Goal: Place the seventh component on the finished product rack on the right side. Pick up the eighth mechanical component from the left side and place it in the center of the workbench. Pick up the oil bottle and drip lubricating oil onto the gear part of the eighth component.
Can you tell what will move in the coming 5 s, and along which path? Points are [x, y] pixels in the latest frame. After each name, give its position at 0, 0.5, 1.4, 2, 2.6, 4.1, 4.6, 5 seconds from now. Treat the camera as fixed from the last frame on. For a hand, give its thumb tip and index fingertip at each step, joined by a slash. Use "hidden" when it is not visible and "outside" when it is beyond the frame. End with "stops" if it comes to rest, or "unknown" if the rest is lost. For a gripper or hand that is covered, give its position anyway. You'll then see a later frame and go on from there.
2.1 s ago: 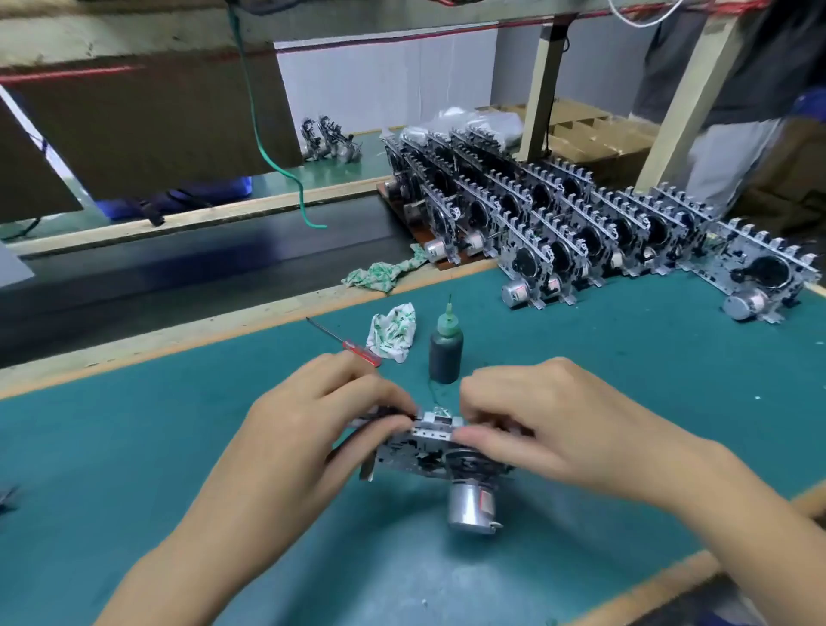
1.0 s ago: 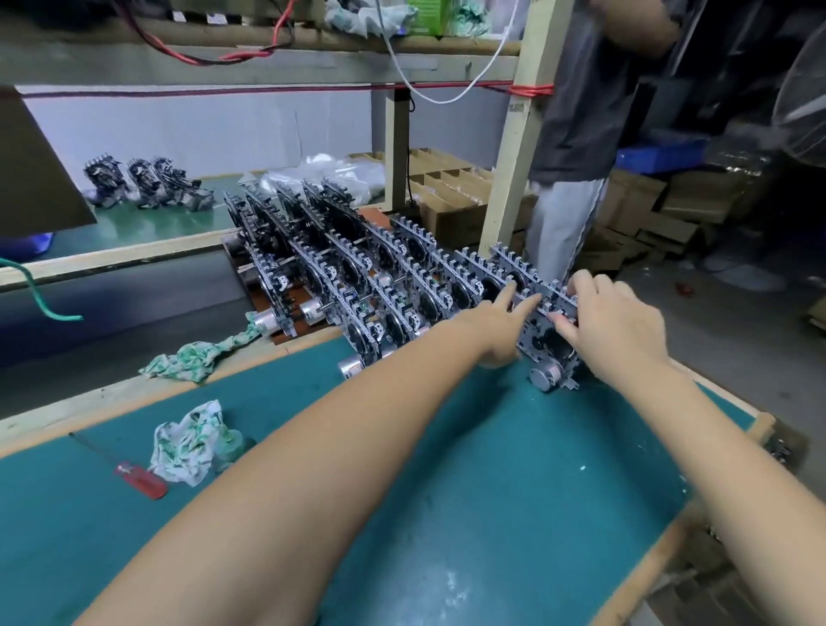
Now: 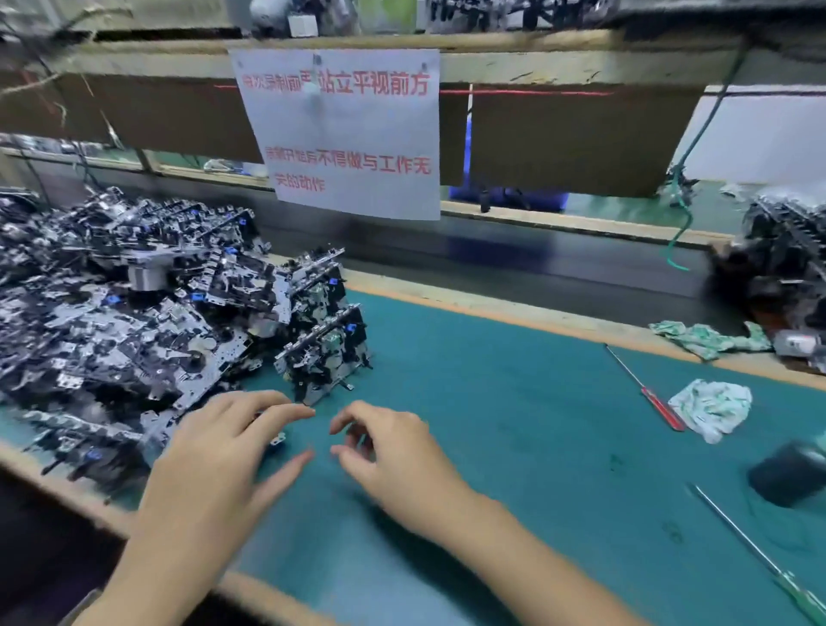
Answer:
metal cassette mechanism with motor: hidden [228, 425] [488, 495] [674, 530] [675, 539] [669, 539] [623, 461] [603, 474]
green-handled screwdriver: [768, 561] [768, 561] [768, 561] [768, 561] [768, 561] hidden hidden [697, 479]
left hand: [309, 453]/[303, 419] [211, 475]/[229, 448] [496, 424]/[516, 436] [691, 516]/[684, 448] [623, 580]/[679, 473] [660, 610]/[625, 407] [585, 376]/[694, 435] [569, 392]/[656, 456]
right hand: [332, 440]/[326, 421] [259, 423]/[268, 411] [548, 455]/[574, 500] [743, 559]/[737, 624] [783, 590]/outside [681, 606]/[659, 484] [688, 505]/[673, 523] [705, 486]/[722, 509]

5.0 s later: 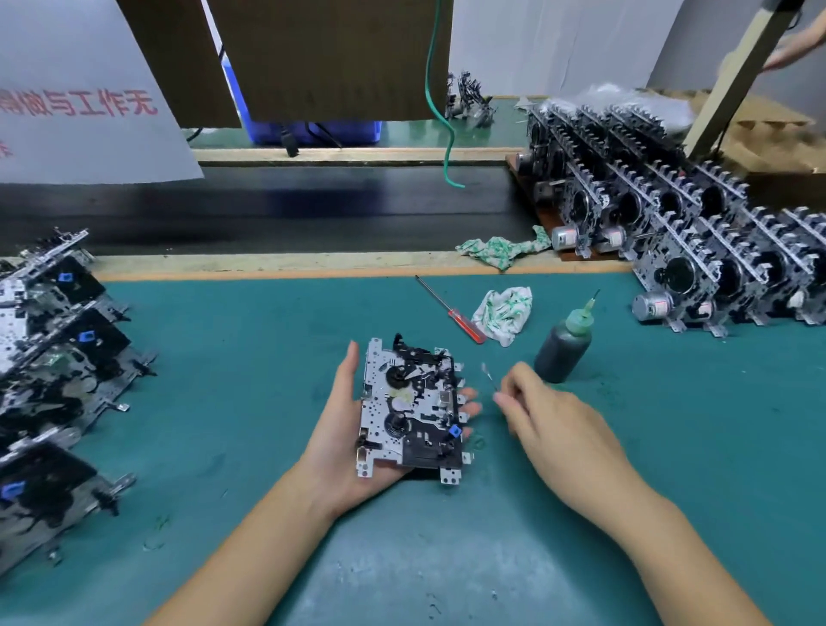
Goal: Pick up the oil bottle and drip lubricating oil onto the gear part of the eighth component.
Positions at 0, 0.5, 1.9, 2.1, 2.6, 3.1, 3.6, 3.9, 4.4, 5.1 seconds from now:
metal cassette mechanism with motor: [410, 410] [417, 418] [420, 420] [421, 419] [425, 421] [416, 399] [410, 407] [425, 417] stops
green-handled screwdriver: [493, 383] hidden hidden hidden hidden [494, 372] [528, 399] stops
oil bottle with green nozzle: [564, 347] [564, 347] [564, 347] [564, 347] [564, 347] [564, 347] [568, 329] [581, 326] [569, 361] [562, 361]
left hand: [365, 339]/[456, 376] [383, 351]/[452, 382] [391, 352]/[456, 386] [391, 353]/[452, 383] [402, 351]/[461, 383] [347, 335]/[450, 374] [371, 353]/[447, 368] [389, 362]/[464, 386] [393, 362]/[468, 383] [393, 360]/[470, 386]
right hand: [495, 390]/[510, 405] [465, 413]/[485, 454] [457, 425]/[509, 476] [454, 421]/[517, 471] [455, 425]/[525, 474] [501, 367]/[507, 381] [551, 337]/[560, 315] [582, 322]/[567, 316] [567, 329]/[555, 355] [546, 324]/[545, 361]

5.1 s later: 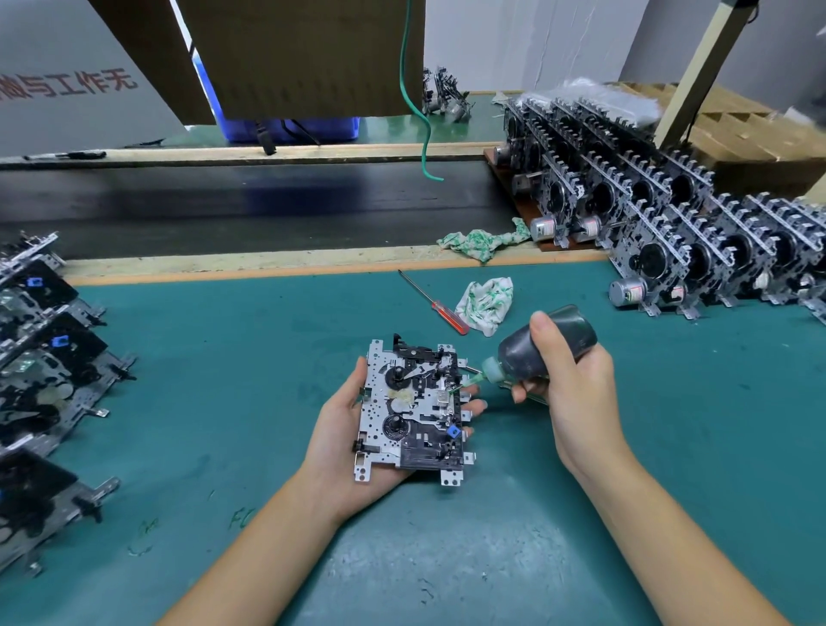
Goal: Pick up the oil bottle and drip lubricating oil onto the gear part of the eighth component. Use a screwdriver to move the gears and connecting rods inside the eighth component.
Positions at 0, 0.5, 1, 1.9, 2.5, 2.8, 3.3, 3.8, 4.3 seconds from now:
metal cassette mechanism with motor: [413, 410] [414, 411] [415, 412] [440, 466] [452, 439] [453, 441] [454, 444] stops
oil bottle with green nozzle: [542, 346] [543, 346] [546, 321] [538, 336] stops
left hand: [378, 353]/[455, 375] [379, 354]/[453, 375] [375, 353]/[453, 377] [394, 342]/[436, 444] [454, 517]/[384, 492] [449, 507]/[370, 513] [454, 517]/[368, 506] [440, 542]/[371, 520] [448, 511]/[365, 510]
right hand: [525, 310]/[526, 347] [537, 318]/[522, 334] [531, 331]/[549, 298] [492, 500]/[521, 449] [484, 483]/[534, 470] [485, 491]/[536, 475] [484, 494]/[535, 482] [484, 500]/[539, 480] [490, 500]/[539, 481]

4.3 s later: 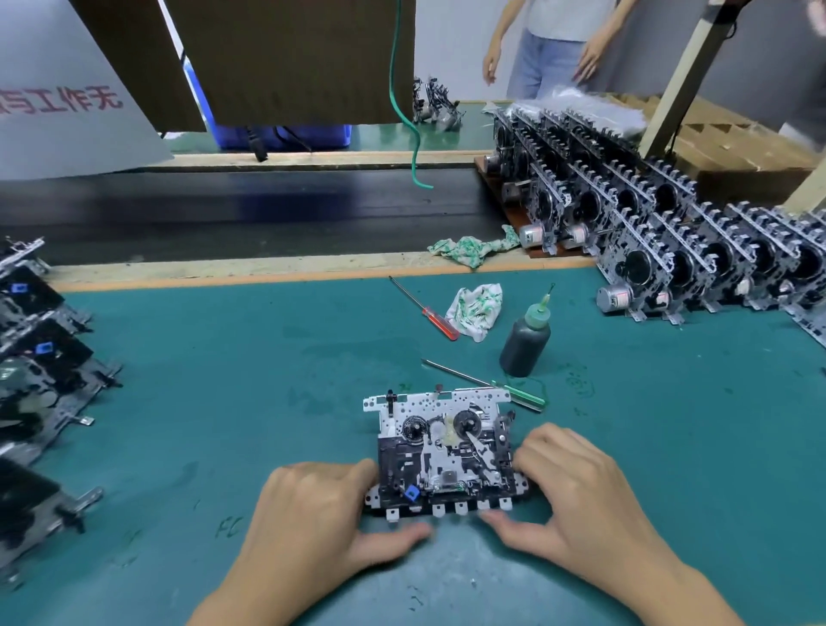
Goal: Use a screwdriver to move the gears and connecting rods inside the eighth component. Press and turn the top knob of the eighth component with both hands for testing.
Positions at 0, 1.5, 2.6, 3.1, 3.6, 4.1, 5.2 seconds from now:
metal cassette mechanism with motor: [443, 453] [443, 453] [425, 468] [406, 468] [426, 467] [429, 468] [432, 469]
left hand: [436, 517]/[353, 517] [441, 519]/[353, 521] [373, 441]/[347, 480] [343, 418]/[307, 467] [440, 433]/[453, 420] [436, 428]/[453, 419] [450, 458]/[448, 403]
right hand: [479, 505]/[527, 486] [472, 510]/[525, 493] [479, 472]/[510, 511] [455, 437]/[489, 521] [438, 491]/[442, 437] [437, 488]/[441, 448] [448, 486]/[450, 420]

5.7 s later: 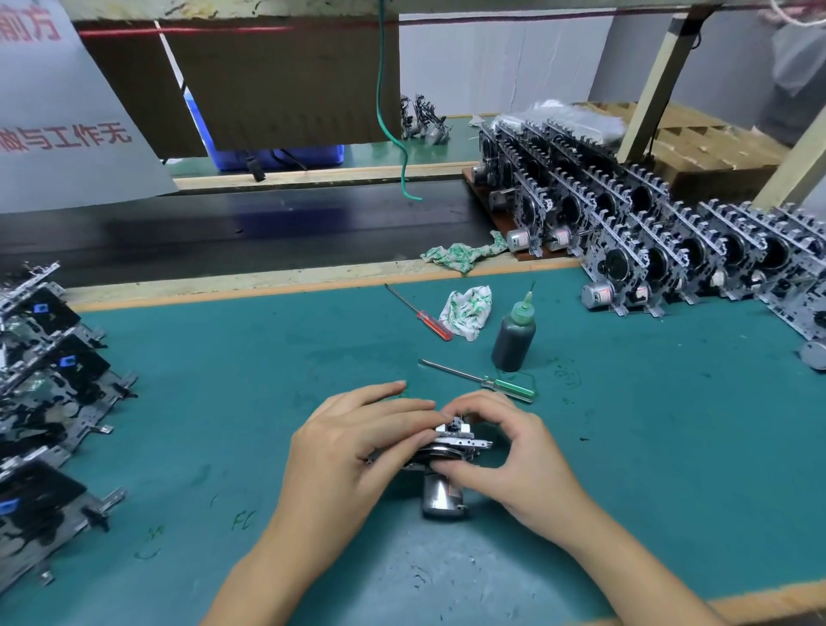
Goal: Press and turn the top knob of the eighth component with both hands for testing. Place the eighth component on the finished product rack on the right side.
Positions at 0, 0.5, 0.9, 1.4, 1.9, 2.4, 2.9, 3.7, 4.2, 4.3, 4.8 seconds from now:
metal cassette mechanism with motor: [436, 454] [438, 456] [442, 457] [442, 459] [446, 458] [430, 454] [470, 435] [825, 320] [816, 335] [814, 336] [773, 321]
left hand: [428, 422]/[449, 411] [425, 420]/[448, 411] [426, 417]/[449, 412] [426, 426]/[445, 406] [430, 421]/[452, 408] [425, 436]/[433, 398] [463, 398]/[454, 404] [784, 295]/[821, 245] [755, 327]/[821, 256] [763, 325]/[825, 255] [479, 389]/[504, 369]
right hand: [430, 463]/[435, 424] [471, 468]/[477, 428] [471, 476]/[474, 458] [425, 470]/[431, 434] [468, 475]/[477, 454] [445, 436]/[466, 417] [463, 421]/[518, 409] [819, 270]/outside [824, 279]/outside outside [500, 407]/[499, 407]

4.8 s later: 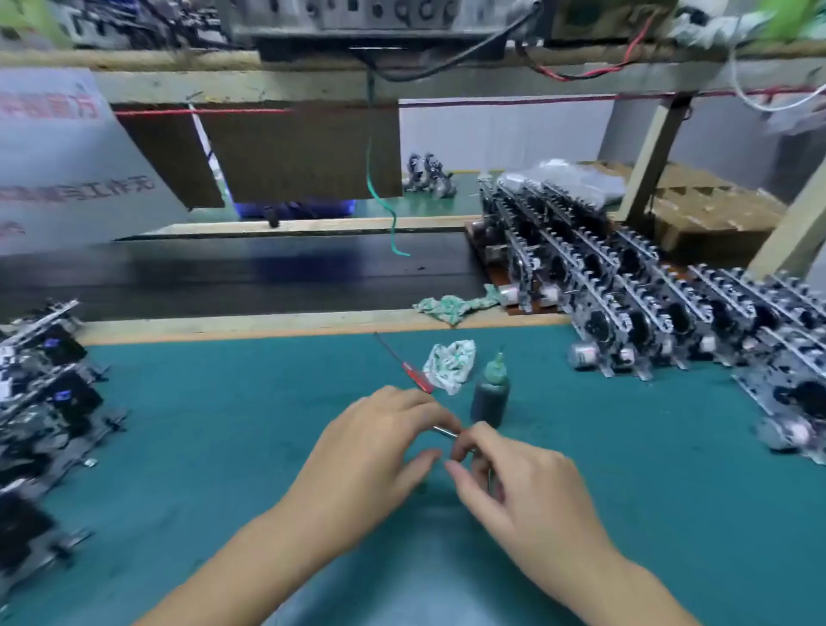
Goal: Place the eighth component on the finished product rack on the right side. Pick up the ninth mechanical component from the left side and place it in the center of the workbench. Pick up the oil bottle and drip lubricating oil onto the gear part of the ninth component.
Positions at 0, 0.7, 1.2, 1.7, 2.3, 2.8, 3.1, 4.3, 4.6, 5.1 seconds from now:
metal cassette mechanism with motor: hidden outside [162, 476] [396, 481] [394, 481] [394, 482] [400, 482] [361, 449] [306, 445] [320, 432]
green-handled screwdriver: [447, 432] [447, 432] [447, 432] [447, 432] [447, 432] [447, 432] [447, 432] [447, 432] [447, 432] [421, 434]
left hand: [436, 450]/[462, 430] outside [183, 461]/[203, 448] [384, 541]/[381, 408] [391, 558]/[380, 410] [393, 566]/[376, 408] [396, 538]/[393, 426] [324, 419]/[398, 429] [295, 371]/[414, 397] [286, 379]/[374, 397]
right hand: [448, 471]/[453, 470] [18, 502]/outside [308, 428]/[277, 425] [509, 486]/[475, 485] [515, 468]/[489, 476] [514, 471]/[486, 479] [512, 471]/[486, 479] [381, 534]/[368, 461] [364, 460]/[339, 477] [418, 427]/[424, 418]

